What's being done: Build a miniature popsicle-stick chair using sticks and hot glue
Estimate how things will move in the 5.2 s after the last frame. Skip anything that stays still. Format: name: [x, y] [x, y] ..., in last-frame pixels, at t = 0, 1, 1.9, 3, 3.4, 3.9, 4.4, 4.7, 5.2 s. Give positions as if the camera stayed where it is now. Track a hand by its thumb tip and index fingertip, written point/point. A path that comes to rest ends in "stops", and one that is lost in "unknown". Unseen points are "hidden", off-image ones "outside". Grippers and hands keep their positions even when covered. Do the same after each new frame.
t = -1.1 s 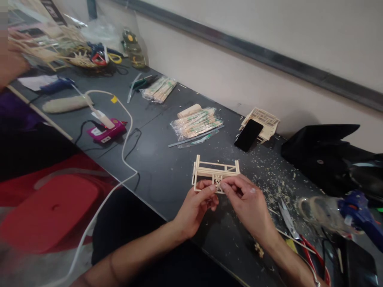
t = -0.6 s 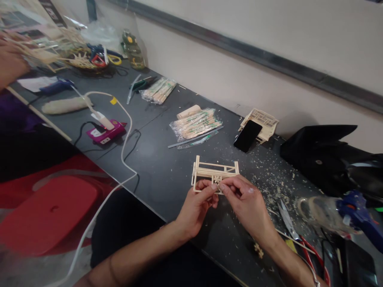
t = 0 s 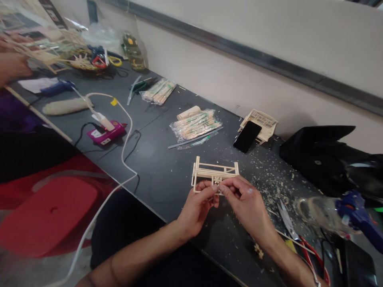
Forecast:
right hand: [222, 184]/[219, 190] [228, 187]/[223, 194] [226, 187]/[218, 192] [221, 188]/[219, 196] [222, 190]/[222, 199] [221, 191]/[226, 201] [219, 188]/[225, 197] [219, 190]/[225, 198] [219, 190]/[224, 200]

